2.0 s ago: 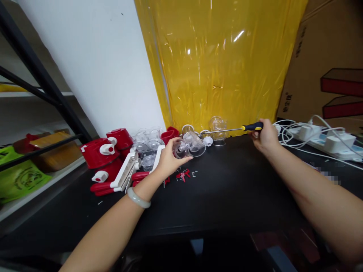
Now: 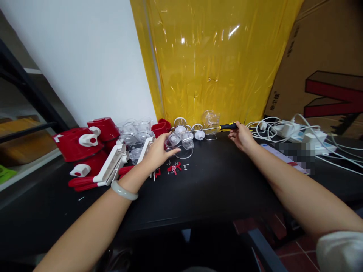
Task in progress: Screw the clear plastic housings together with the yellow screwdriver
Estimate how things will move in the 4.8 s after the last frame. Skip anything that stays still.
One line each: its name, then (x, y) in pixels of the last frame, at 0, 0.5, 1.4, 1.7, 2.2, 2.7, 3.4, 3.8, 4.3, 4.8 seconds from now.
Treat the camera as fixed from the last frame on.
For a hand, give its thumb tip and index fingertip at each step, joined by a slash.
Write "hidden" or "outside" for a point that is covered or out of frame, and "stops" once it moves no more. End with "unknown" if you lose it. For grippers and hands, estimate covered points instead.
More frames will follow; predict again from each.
left hand: (179, 149)/(173, 133) (178, 148)/(174, 135) (178, 149)/(174, 135) (178, 149)/(173, 135) (172, 151)/(174, 135) (175, 152)/(174, 135) unknown
right hand: (235, 120)/(233, 124) (236, 120)/(236, 123) (235, 112)/(235, 120) (235, 112)/(235, 120) (236, 110)/(237, 118) (236, 110)/(238, 119) (237, 113)/(237, 120) (235, 115)/(236, 120) stops

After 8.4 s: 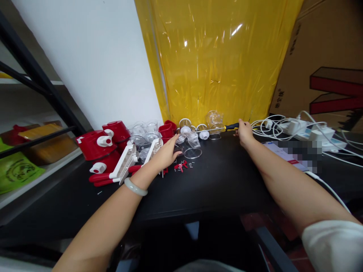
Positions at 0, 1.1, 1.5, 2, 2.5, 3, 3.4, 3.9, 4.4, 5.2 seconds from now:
right hand: (240, 120)/(239, 124) (241, 118)/(241, 121) (240, 116)/(242, 120) (240, 113)/(240, 122) (238, 118)/(239, 121) (240, 119)/(239, 118) stops

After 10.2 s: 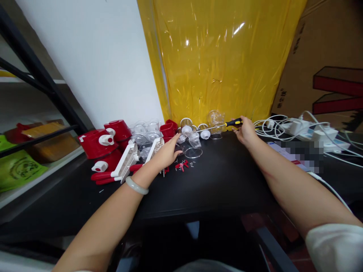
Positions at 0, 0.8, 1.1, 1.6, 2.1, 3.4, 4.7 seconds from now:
left hand: (180, 151)/(180, 134) (180, 151)/(180, 134) (180, 151)/(180, 134) (189, 146)/(181, 131) (201, 136)/(187, 132) (199, 138)/(190, 134) (198, 138)/(191, 135)

